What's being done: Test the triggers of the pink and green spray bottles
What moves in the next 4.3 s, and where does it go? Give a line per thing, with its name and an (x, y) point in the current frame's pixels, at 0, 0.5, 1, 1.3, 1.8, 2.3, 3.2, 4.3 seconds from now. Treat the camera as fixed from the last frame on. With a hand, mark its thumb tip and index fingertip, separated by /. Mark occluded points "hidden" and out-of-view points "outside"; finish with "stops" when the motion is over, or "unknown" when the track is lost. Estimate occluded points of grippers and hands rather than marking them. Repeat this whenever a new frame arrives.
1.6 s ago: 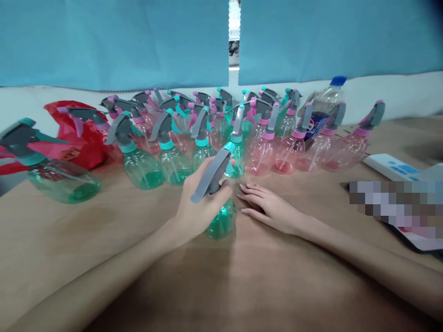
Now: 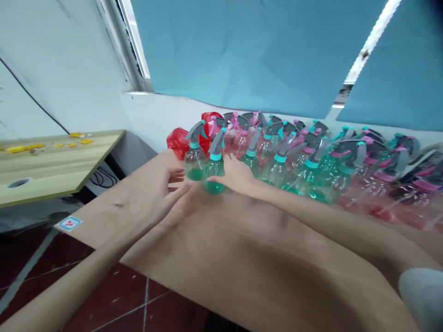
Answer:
green spray bottle with grey head: (215, 166) (220, 161) (220, 158) (222, 152) stops
green spray bottle with grey head: (250, 157) (250, 157) (250, 157) (250, 157) (248, 161) (248, 163) (332, 211) (351, 202)
left hand: (192, 180)/(186, 170) (197, 179)/(193, 174) (205, 176)/(201, 172) (217, 179)/(213, 176) (237, 182)/(233, 181) (235, 177)/(231, 174) (350, 201)/(359, 183) (361, 197)/(366, 194)
right hand: (210, 178)/(221, 162) (216, 171)/(227, 155) (220, 171)/(228, 152) (246, 173)/(245, 161) (244, 164)/(251, 158) (240, 165)/(249, 160) (335, 232)/(329, 214) (343, 240)/(329, 215)

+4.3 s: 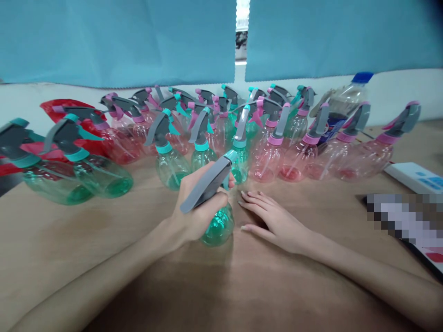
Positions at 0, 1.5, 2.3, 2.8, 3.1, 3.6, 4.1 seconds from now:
left hand: (226, 194)/(230, 188) (231, 191)/(240, 167) (232, 192)/(239, 165) (229, 193)/(234, 170) (228, 194)/(233, 176) (230, 193)/(238, 172) unknown

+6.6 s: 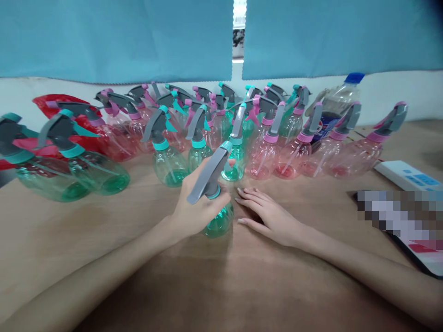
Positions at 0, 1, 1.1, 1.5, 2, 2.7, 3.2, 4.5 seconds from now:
green spray bottle with grey head: (214, 196) (214, 196) (215, 196) (213, 199) (212, 201) (215, 206) stops
left hand: (226, 187)/(234, 163) (226, 189)/(234, 166) (225, 189)/(234, 166) (221, 191)/(227, 168) (224, 193)/(225, 169) (223, 201)/(239, 171) (226, 199)/(238, 169) (229, 196)/(240, 170)

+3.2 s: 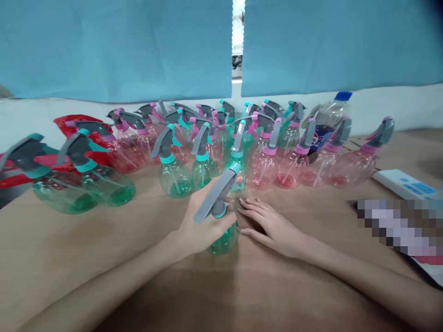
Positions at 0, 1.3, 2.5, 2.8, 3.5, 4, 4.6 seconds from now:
left hand: (229, 209)/(241, 181) (233, 207)/(242, 182) (231, 209)/(237, 199) (234, 210)/(246, 179) (237, 206)/(243, 183) stops

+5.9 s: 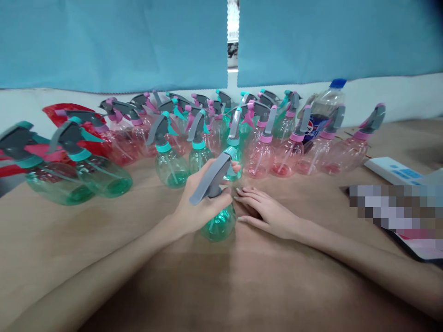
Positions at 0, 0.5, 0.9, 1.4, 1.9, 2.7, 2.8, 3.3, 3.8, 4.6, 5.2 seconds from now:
green spray bottle with grey head: (216, 200) (212, 203) (156, 220) (122, 193) (130, 174) (132, 164) stops
green spray bottle with grey head: (168, 158) (168, 158) (168, 158) (168, 158) (168, 158) (168, 158) (168, 158) (169, 163) (167, 171) (206, 211) (214, 207)
left hand: (228, 192)/(236, 168) (226, 193)/(233, 169) (176, 198)/(174, 177) (91, 204)/(91, 185) (81, 201)/(104, 194) (115, 202)/(132, 202) (120, 200)/(136, 202) (139, 204)/(150, 210) (146, 201)/(151, 200) (218, 196)/(216, 173) (226, 195)/(234, 179)
right hand: (240, 221)/(234, 200) (215, 242)/(217, 198) (148, 253)/(167, 211) (114, 208)/(127, 182) (122, 183)/(139, 164) (149, 187)/(156, 172) (163, 184)/(171, 168) (155, 173)/(175, 157) (155, 185)/(174, 165) (192, 241)/(206, 206) (245, 233)/(239, 200)

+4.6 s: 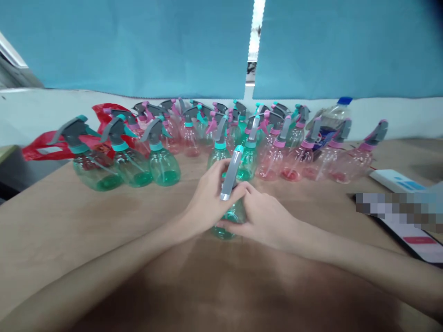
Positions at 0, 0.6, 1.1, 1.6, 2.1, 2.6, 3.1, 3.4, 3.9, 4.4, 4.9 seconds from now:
green spray bottle with grey head: (228, 198) (241, 192) (243, 190) (245, 187) (244, 187) (243, 189) (244, 187) (244, 187) (244, 185) (241, 185) (241, 186)
left hand: (242, 184)/(240, 166) (248, 185)/(255, 171) (251, 187)/(256, 182) (255, 186)/(256, 177) (258, 185)/(264, 169) (252, 186)/(254, 177) (252, 185)/(254, 178) (253, 185)/(254, 178) (252, 187)/(254, 177) (246, 187)/(257, 173) (247, 186)/(255, 179)
right hand: (216, 222)/(226, 196) (258, 226)/(252, 196) (258, 225)/(251, 198) (258, 219)/(251, 198) (259, 217)/(251, 199) stops

